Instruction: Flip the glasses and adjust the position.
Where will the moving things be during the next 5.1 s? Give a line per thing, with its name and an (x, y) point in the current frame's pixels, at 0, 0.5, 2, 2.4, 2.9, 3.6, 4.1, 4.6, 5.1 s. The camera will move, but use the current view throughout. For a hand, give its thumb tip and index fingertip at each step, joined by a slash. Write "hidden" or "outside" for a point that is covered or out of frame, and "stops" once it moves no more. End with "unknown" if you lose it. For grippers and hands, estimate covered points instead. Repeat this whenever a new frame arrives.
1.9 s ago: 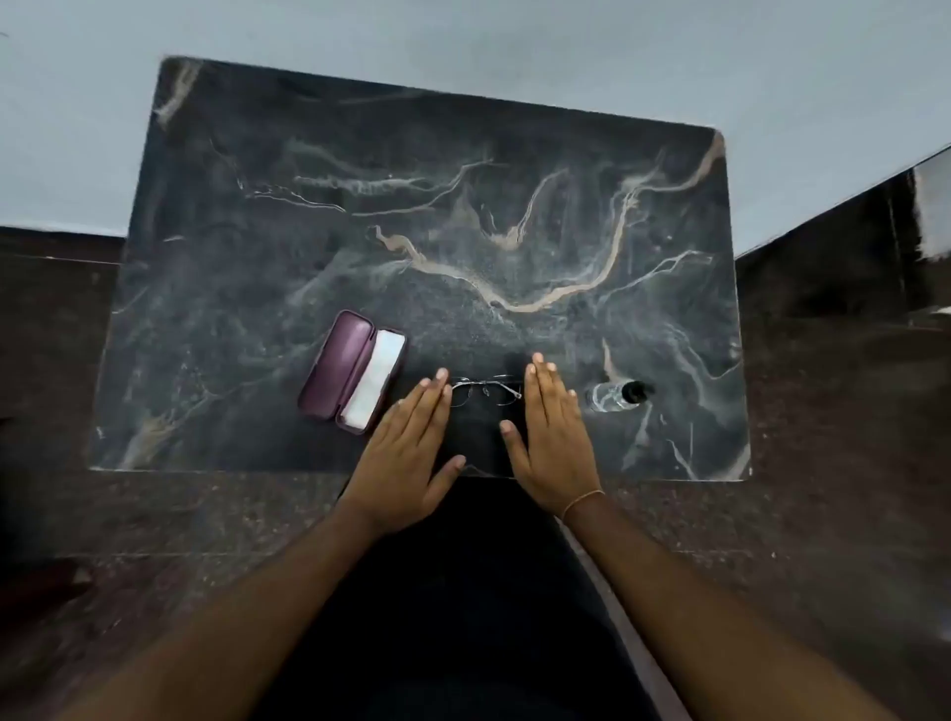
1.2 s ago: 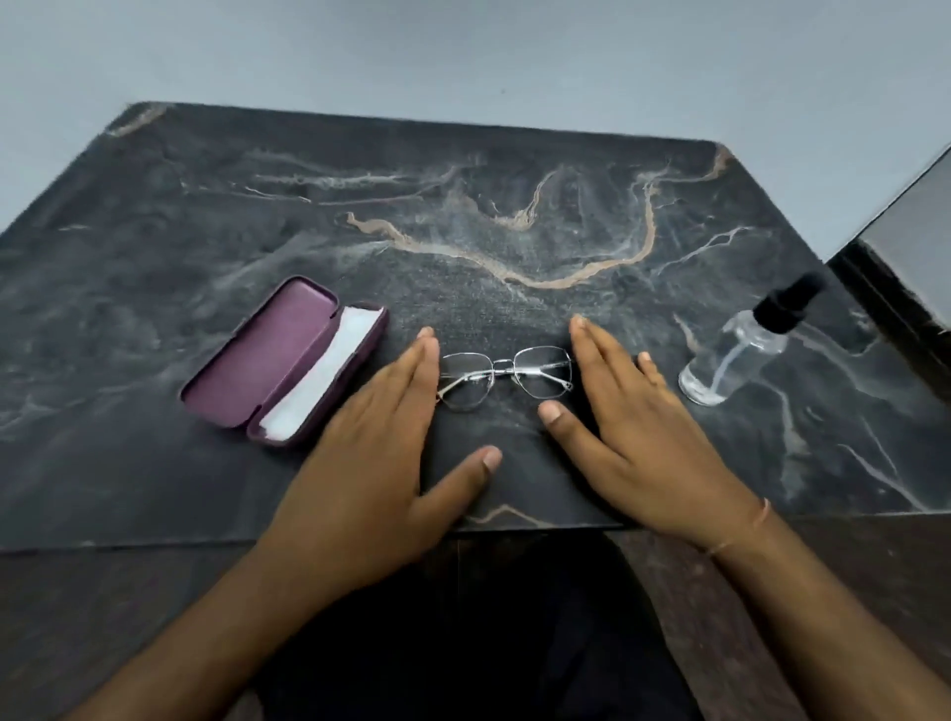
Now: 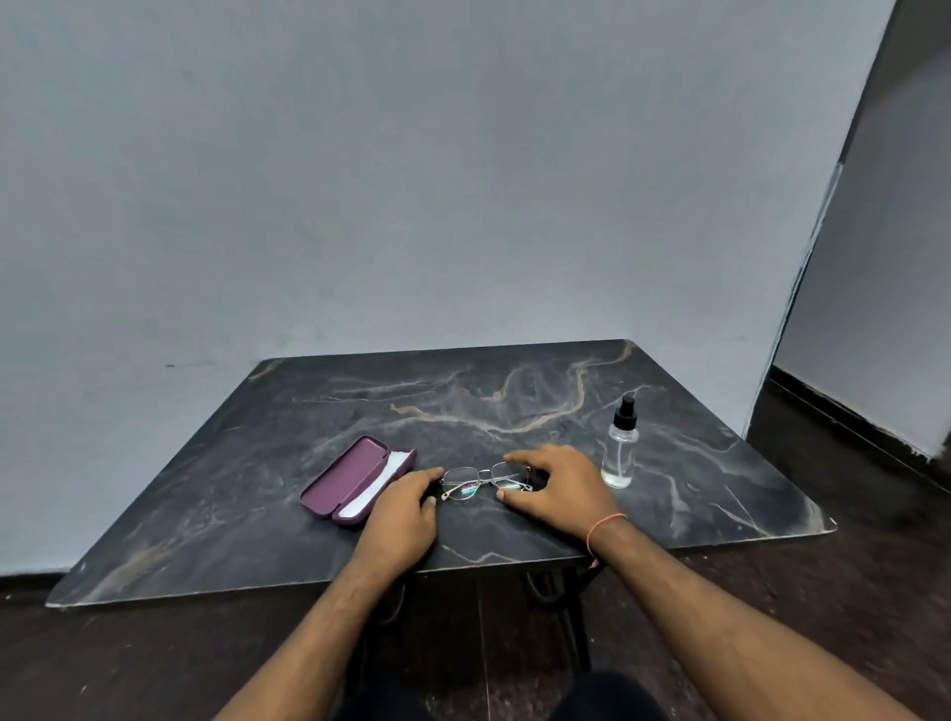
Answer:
thin metal-framed glasses: (486, 480) (484, 454) (495, 433) (494, 437) (490, 439) (490, 438) (490, 439) (498, 442) (500, 468)
left hand: (428, 498)/(436, 466) (424, 459)/(439, 440) (439, 431)/(454, 419) (438, 432)/(453, 429) (433, 431)/(450, 429) (432, 432)/(449, 427) (437, 437)/(453, 432) (443, 445)/(459, 440) (445, 470)/(461, 467)
right hand: (498, 491)/(505, 454) (498, 469)/(501, 433) (514, 449)/(525, 409) (507, 457)/(521, 423) (531, 468)/(516, 438) (532, 436)/(524, 426) (533, 435)/(527, 426) (542, 440)/(534, 427) (543, 458)/(534, 447)

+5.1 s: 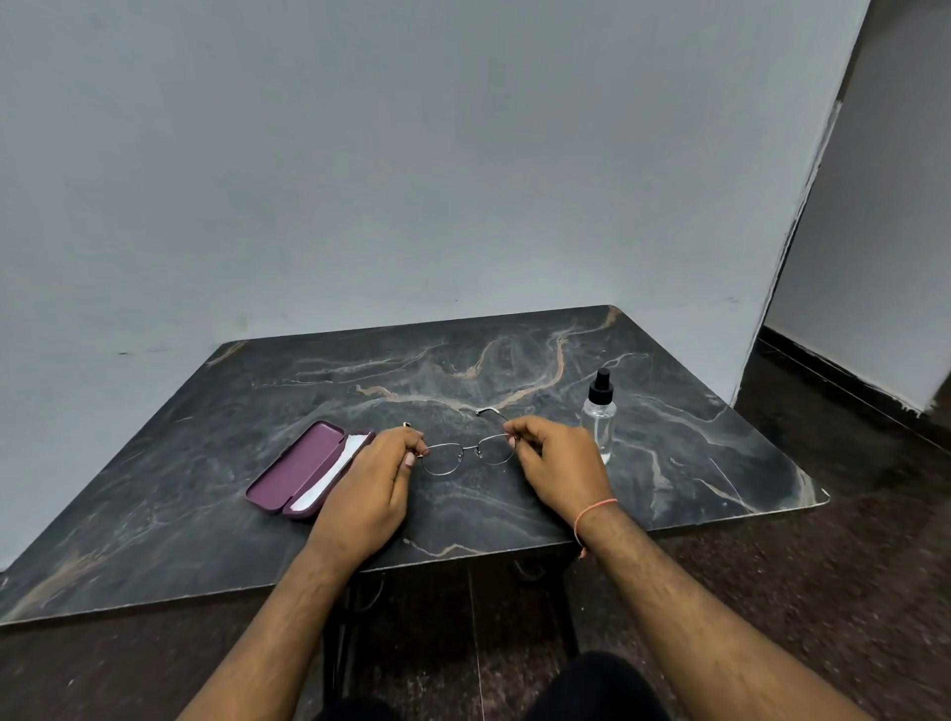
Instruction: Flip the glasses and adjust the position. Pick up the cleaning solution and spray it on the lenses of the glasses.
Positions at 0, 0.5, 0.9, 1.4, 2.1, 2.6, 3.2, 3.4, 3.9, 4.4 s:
thin metal-framed glasses: (468, 450) (471, 458) (470, 457) (474, 455) (458, 398) (450, 399) (452, 398) (452, 398) (448, 400) (457, 398)
clear spray bottle with black nozzle: (599, 416) (599, 416) (599, 416) (596, 412) (538, 428) (510, 426) (509, 429) (488, 431) (473, 430) (544, 413)
left hand: (407, 456)/(424, 452) (412, 466)/(426, 443) (409, 470)/(431, 449) (420, 469)/(432, 471) (414, 409)/(423, 409) (403, 399)/(415, 400) stops
right hand: (514, 438)/(505, 426) (528, 450)/(509, 418) (577, 423)/(609, 377) (572, 415)/(618, 356) (537, 408)/(537, 354) (492, 425)/(495, 368) (490, 429)/(495, 372) (470, 432)/(473, 376) (454, 431)/(461, 375) (514, 410)/(533, 369)

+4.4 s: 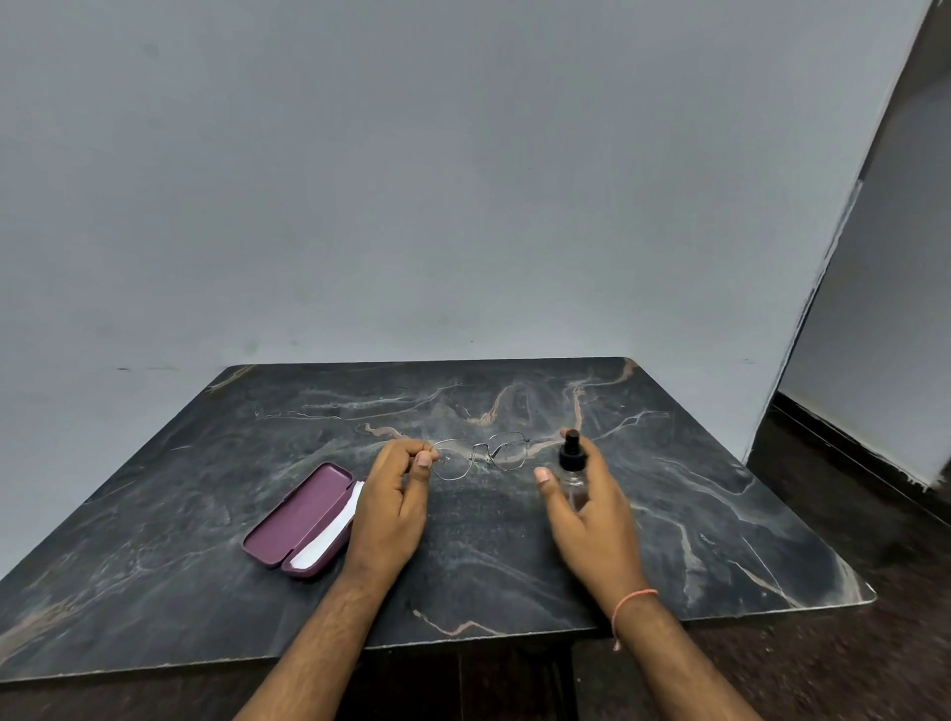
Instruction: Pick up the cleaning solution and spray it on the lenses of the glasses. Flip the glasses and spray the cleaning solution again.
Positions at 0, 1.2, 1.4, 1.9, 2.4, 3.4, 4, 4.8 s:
thin metal-framed glasses: (480, 453) (477, 448) (488, 458) (484, 514) (463, 502) (467, 474) (479, 465) (475, 465)
clear spray bottle with black nozzle: (574, 479) (616, 495) (616, 495) (616, 495) (616, 495) (616, 495) (616, 495) (498, 500)
left hand: (423, 451)/(436, 454) (414, 453)/(433, 450) (422, 451)/(441, 449) (416, 460)/(442, 440) (459, 543)/(458, 473) (420, 488)/(417, 481) (434, 469)/(433, 459) (433, 469)/(430, 463)
right hand: (541, 473)/(563, 430) (481, 502)/(471, 501) (458, 464)/(437, 469) (461, 428)/(447, 434) (497, 403)/(487, 420) (529, 420)/(524, 446) (573, 488)/(597, 460) (476, 507)/(495, 430)

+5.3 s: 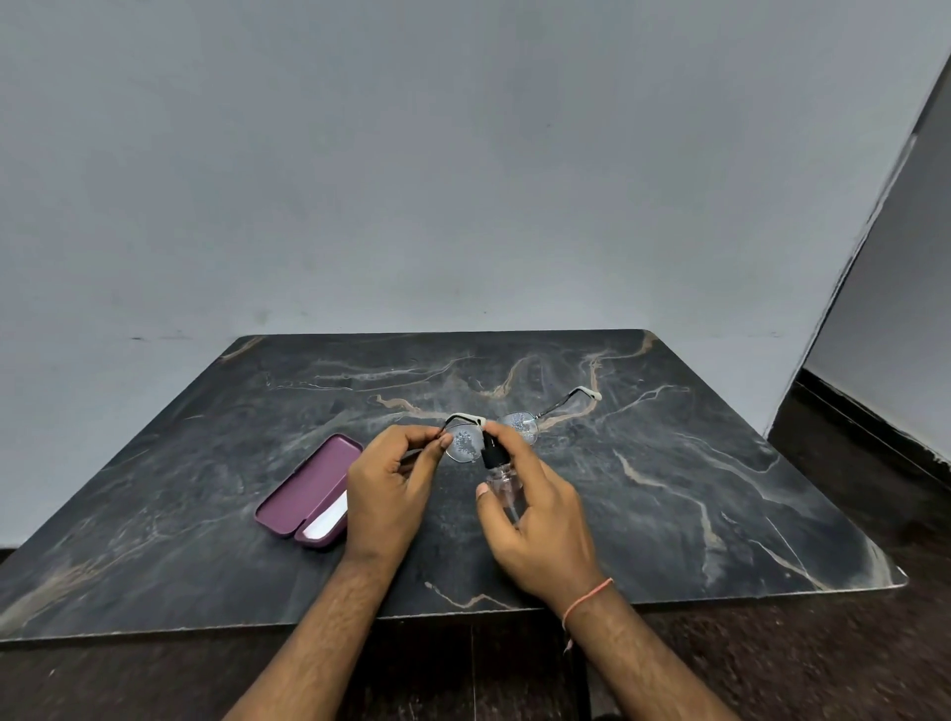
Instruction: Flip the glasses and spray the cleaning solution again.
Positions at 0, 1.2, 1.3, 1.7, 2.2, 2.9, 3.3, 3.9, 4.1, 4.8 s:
thin metal-framed glasses: (489, 431) (488, 430) (489, 429) (491, 431) (490, 431) (480, 426) (482, 429) (493, 447) (492, 451) (502, 458)
clear spray bottle with black nozzle: (502, 477) (539, 464) (552, 461) (558, 465) (550, 467) (611, 459) (637, 453) stops
left hand: (442, 440)/(440, 433) (440, 438)/(438, 434) (439, 438)/(439, 433) (439, 439)/(438, 434) (442, 440)/(441, 435) (430, 436)/(430, 430) (434, 438)/(432, 431) (444, 449)/(441, 444) (445, 455)/(442, 448) (441, 480)/(452, 477)
right hand: (486, 488)/(490, 423) (515, 466)/(537, 397) (533, 462)/(553, 395) (538, 465)/(550, 409) (533, 471)/(540, 416) (589, 446)/(618, 411) (605, 447)/(650, 409) (622, 415)/(574, 466) (582, 444)/(568, 467) (579, 496)/(576, 513)

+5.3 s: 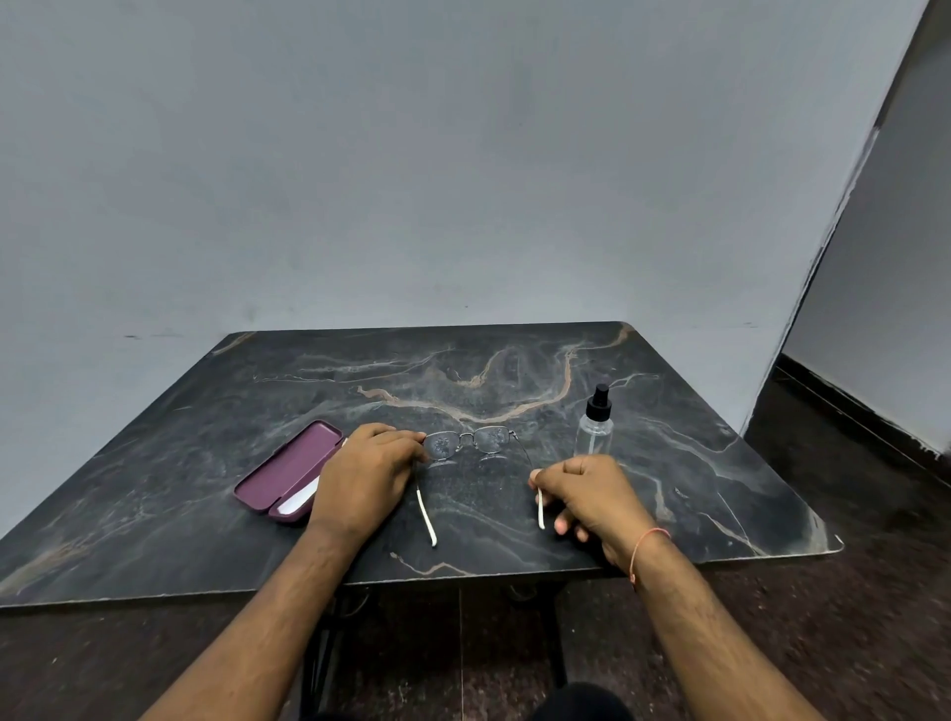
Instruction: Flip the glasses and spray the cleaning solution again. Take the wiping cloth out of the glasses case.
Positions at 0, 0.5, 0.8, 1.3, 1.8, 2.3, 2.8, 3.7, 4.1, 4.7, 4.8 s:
white wiping cloth: (299, 497) (299, 497) (299, 497) (299, 497) (265, 495) (263, 497) (291, 459) (435, 498) (434, 479) (458, 470) (468, 475)
purple glasses case: (287, 473) (287, 473) (287, 473) (295, 469) (268, 465) (274, 463) (285, 466) (293, 471) stops
left hand: (409, 468)/(423, 463) (394, 460)/(415, 436) (312, 457)/(321, 434) (312, 494)/(304, 463) (320, 507)/(295, 459) (319, 507)/(294, 459) (316, 492)/(295, 464) (434, 456)/(442, 422) (432, 444)/(438, 434) (431, 432)/(438, 425) (404, 432)/(412, 421)
right hand: (535, 477)/(539, 497) (538, 467)/(542, 484) (535, 471)/(552, 444) (389, 464)/(389, 448) (316, 486)/(336, 476) (325, 491)/(334, 475) (367, 441)/(372, 447) (457, 458)/(456, 451) (479, 447)/(471, 433) (458, 455)/(459, 440) (468, 459)/(470, 450)

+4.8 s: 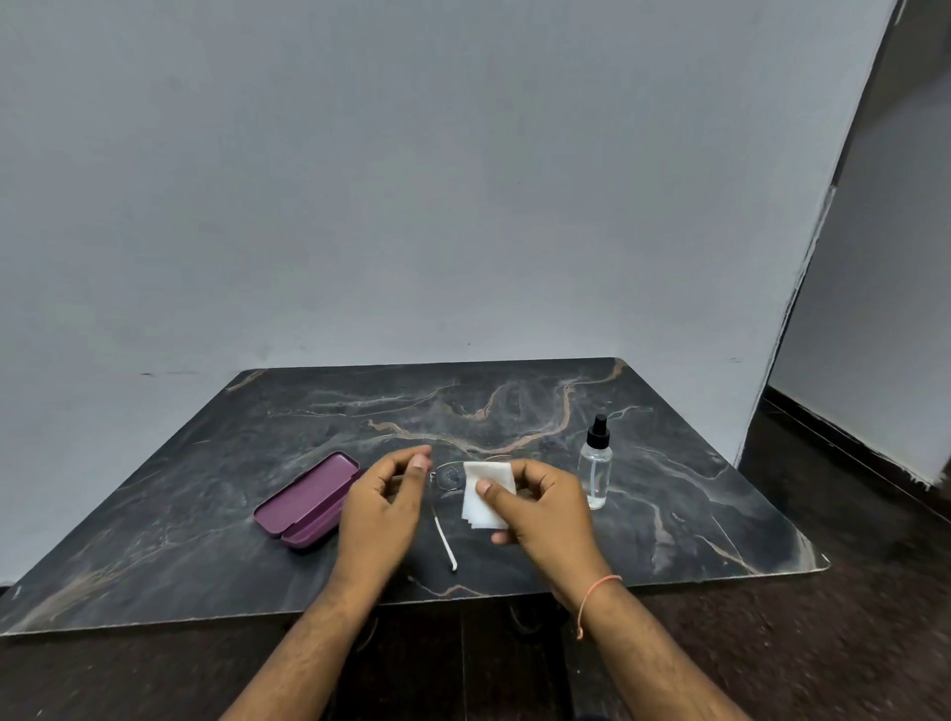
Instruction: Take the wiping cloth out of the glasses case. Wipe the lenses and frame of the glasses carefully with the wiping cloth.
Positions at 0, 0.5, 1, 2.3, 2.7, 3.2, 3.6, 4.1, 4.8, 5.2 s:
thin metal-framed glasses: (453, 479) (475, 470) (464, 483) (470, 479) (472, 470) (471, 468) (470, 468) (469, 476) stops
white wiping cloth: (487, 494) (498, 487) (486, 465) (461, 473) (460, 482) (458, 483) (458, 482) (464, 472) (454, 483) (465, 480)
left hand: (421, 459)/(428, 449) (438, 492)/(443, 474) stops
right hand: (481, 483)/(482, 475) (501, 483)/(485, 479) (483, 466)/(480, 461) (464, 472)/(462, 474) (465, 490)/(463, 490) (464, 489)/(465, 491) (463, 482)/(466, 489) (463, 466)/(470, 481) (458, 483)/(451, 480) (463, 477)/(472, 483)

